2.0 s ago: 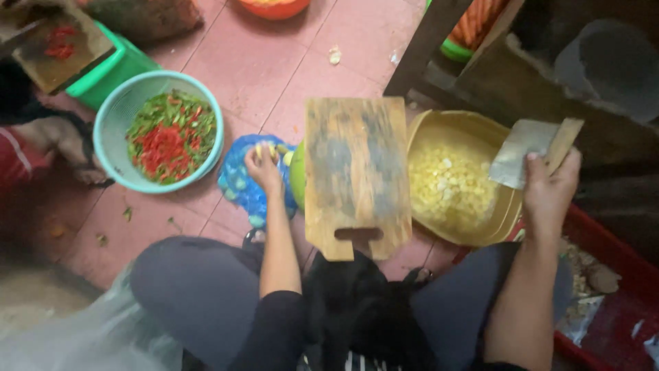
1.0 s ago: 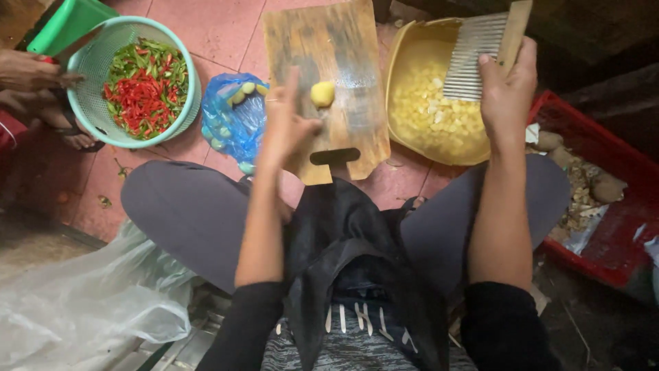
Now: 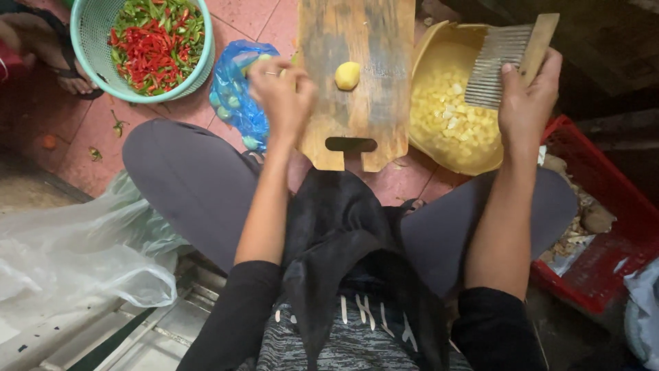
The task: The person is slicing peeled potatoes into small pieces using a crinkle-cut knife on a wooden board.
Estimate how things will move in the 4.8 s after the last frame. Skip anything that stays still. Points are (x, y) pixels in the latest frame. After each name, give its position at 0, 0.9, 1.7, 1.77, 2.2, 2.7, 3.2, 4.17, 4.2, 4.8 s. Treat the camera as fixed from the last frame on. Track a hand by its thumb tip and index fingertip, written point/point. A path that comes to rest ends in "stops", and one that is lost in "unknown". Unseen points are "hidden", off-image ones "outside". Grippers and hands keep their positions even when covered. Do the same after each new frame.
crinkle-cut knife with wooden handle: (509, 64) (375, 48) (349, 37) (355, 47) (371, 16) (362, 46) (402, 29) (345, 48) (343, 51) (507, 65)
peeled potato: (347, 75) (346, 78) (343, 74) (343, 73) (351, 77) (350, 75) (351, 75) (350, 84) (347, 87) (368, 36)
left hand: (304, 82)/(304, 79) (338, 76)/(337, 71) (335, 72)/(336, 67) (339, 77)/(336, 67) (344, 84)/(340, 72) (346, 83)/(347, 75) (360, 93)/(344, 59) (349, 94)/(345, 75) (348, 94)/(344, 75) (425, 60)/(433, 38)
right hand: (509, 70)/(532, 48) (378, 47)/(391, 25) (353, 64)/(360, 40) (361, 56)/(370, 32) (375, 20)/outside (367, 59)/(378, 31) (403, 32)/(411, 12) (357, 70)/(359, 47) (357, 69)/(360, 46) (497, 73)/(515, 51)

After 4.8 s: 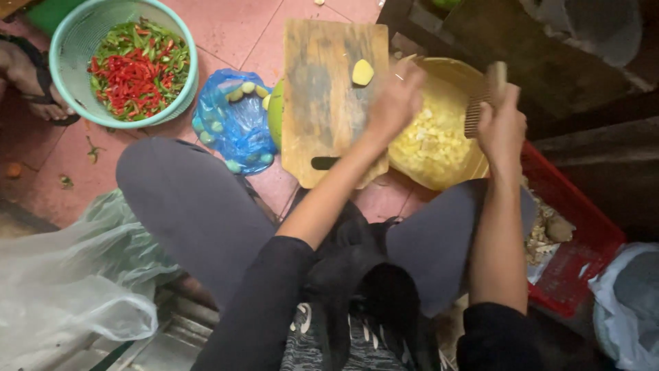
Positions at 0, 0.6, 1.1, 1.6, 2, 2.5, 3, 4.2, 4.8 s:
crinkle-cut knife with wooden handle: (486, 99) (404, 81) (339, 83) (397, 79) (375, 95) (368, 87) (382, 89) (541, 134) (533, 109)
peeled potato: (362, 72) (356, 105) (357, 111) (358, 116) (358, 113) (352, 116) (370, 117) hidden hidden
blue plastic bag of potatoes: (235, 121) (235, 121) (235, 121) (235, 121) (235, 121) (235, 121) (235, 121) (229, 137) (225, 123)
left hand: (414, 93)/(421, 75) (343, 123)/(347, 107) (345, 118)/(345, 105) (350, 119)/(361, 104) (355, 123)/(351, 102) (354, 123)/(353, 110) (369, 124)/(370, 110) (274, 134)/(271, 134) (233, 114)/(225, 114)
right hand: (478, 105)/(492, 87) (409, 84)/(424, 64) (354, 106)/(355, 90) (398, 79)/(408, 62) (377, 102)/(387, 86) (373, 98)/(385, 74) (388, 102)/(399, 80) (543, 136)/(551, 125) (531, 111)/(536, 101)

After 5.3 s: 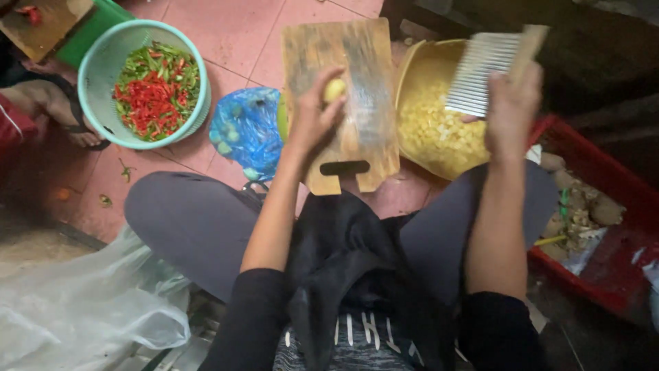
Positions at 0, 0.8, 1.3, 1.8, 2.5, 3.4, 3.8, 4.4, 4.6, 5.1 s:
crinkle-cut knife with wooden handle: (492, 70) (328, 56) (334, 60) (333, 68) (333, 77) (326, 80) (480, 81) (354, 62) (325, 53) (320, 57)
peeled potato: (335, 91) (334, 95) (337, 92) (343, 104) (341, 105) (335, 117) (347, 63) (327, 87) (323, 88) (321, 87)
left hand: (339, 95)/(333, 67) (336, 101)/(330, 90) (331, 103)/(326, 85) (335, 111)/(332, 98) (334, 114)/(330, 98) (335, 126)/(331, 109) (422, 96)/(432, 78) (325, 95)/(320, 85) stops
right hand: (492, 72)/(505, 57) (340, 72)/(345, 54) (344, 72)/(351, 55) (346, 82)/(344, 56) (345, 83)/(345, 66) (341, 101)/(344, 84) (480, 89)/(496, 68) (358, 62)/(367, 42) (333, 62)/(338, 44) (330, 74)/(331, 51)

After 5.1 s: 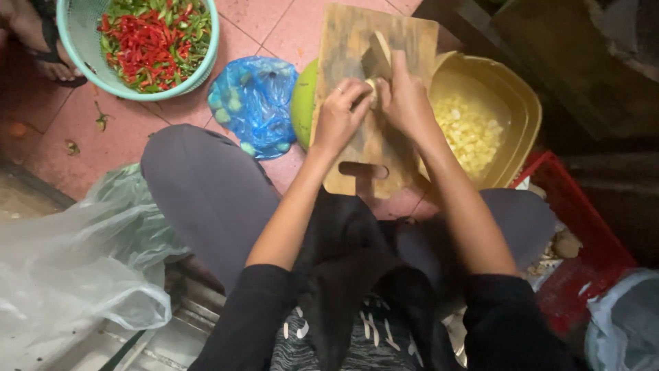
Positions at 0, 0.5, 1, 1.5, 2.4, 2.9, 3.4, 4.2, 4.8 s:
crinkle-cut knife with wooden handle: (377, 60) (469, 81) (405, 69) (405, 64) (529, 105) (538, 105) (544, 106) (434, 102) (397, 76)
peeled potato: (371, 91) (380, 92) (387, 103) (387, 99) hidden hidden hidden hidden hidden
blue plastic bag of potatoes: (253, 106) (253, 106) (253, 106) (253, 106) (253, 106) (277, 100) (268, 107) (259, 118) (259, 118)
left hand: (369, 99)/(369, 91) (379, 101)/(379, 76) (378, 112)/(381, 100) (379, 109)/(383, 97) (429, 81)/(429, 56) (298, 118)/(297, 118) (287, 131)/(288, 125) (385, 128)/(388, 105) (381, 118)/(380, 108)
right hand: (382, 80)/(391, 56) (472, 83)/(489, 66) (409, 87)/(420, 68) (408, 81)/(422, 60) (532, 111)/(553, 89) unknown

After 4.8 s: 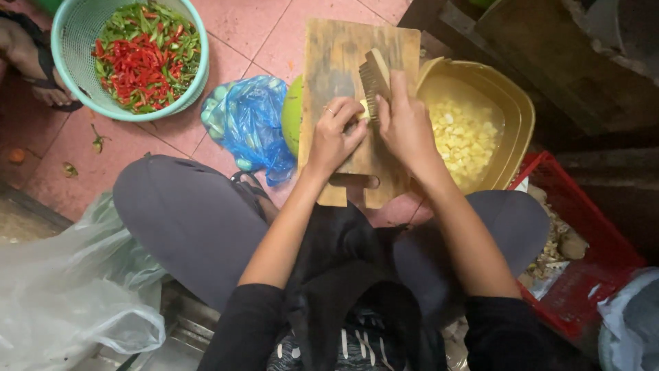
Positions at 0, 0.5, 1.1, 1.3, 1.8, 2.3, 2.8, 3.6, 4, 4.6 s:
crinkle-cut knife with wooden handle: (374, 79) (361, 75) (377, 81) (360, 78) (422, 66) (386, 102) (360, 91) (465, 107) (387, 95) (381, 89)
peeled potato: (364, 109) (365, 111) (366, 113) (366, 114) (367, 114) (363, 126) (361, 131) (366, 113) stops
left hand: (364, 121)/(360, 112) (361, 120)/(360, 110) (361, 121)/(360, 105) (360, 120)/(361, 108) (355, 123)/(368, 100) (360, 140)/(357, 118) (360, 142)/(363, 122) (372, 123)/(367, 105) (361, 124)/(362, 114) (363, 127)/(363, 118)
right hand: (380, 96)/(389, 73) (366, 97)/(374, 81) (385, 92)/(387, 73) (372, 96)/(375, 77) (417, 74)/(428, 54) (391, 107)/(403, 81) (372, 115)/(378, 101) (465, 110)/(482, 98) (388, 101)/(402, 79) (380, 103)/(393, 88)

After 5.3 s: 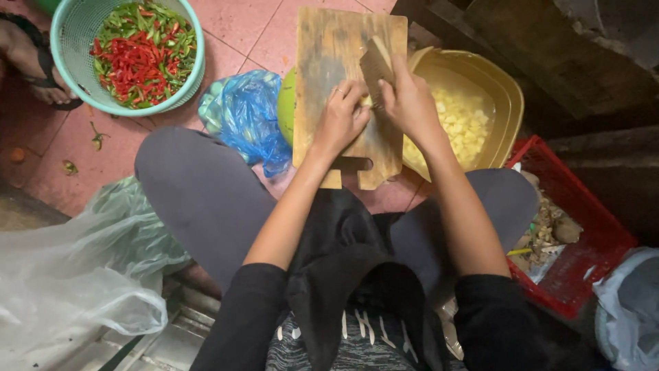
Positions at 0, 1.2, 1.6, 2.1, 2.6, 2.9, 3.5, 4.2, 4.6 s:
crinkle-cut knife with wooden handle: (376, 67) (562, 89) (533, 98) (510, 106) (484, 104) (400, 94) (345, 69) (361, 53) (413, 58)
peeled potato: hidden hidden hidden (198, 83) (340, 101) (342, 106) (331, 98) (329, 96) (373, 97)
blue plastic bag of potatoes: (243, 118) (258, 105) (244, 125) (234, 130) stops
left hand: (364, 108)/(364, 92) (269, 98)/(267, 102) (263, 149)/(247, 139) (212, 82)/(207, 73) (336, 101)/(332, 81) (344, 116)/(334, 100) (327, 99)/(325, 97) (335, 106)/(326, 91) (335, 101)/(326, 91)
right hand: (382, 82)/(391, 53) (581, 93)/(585, 87) (536, 98)/(546, 92) (512, 107)/(529, 96) (484, 102)/(497, 91) (403, 98)/(416, 82) (350, 79)/(360, 57) (362, 74)/(369, 55) (402, 65)/(414, 52)

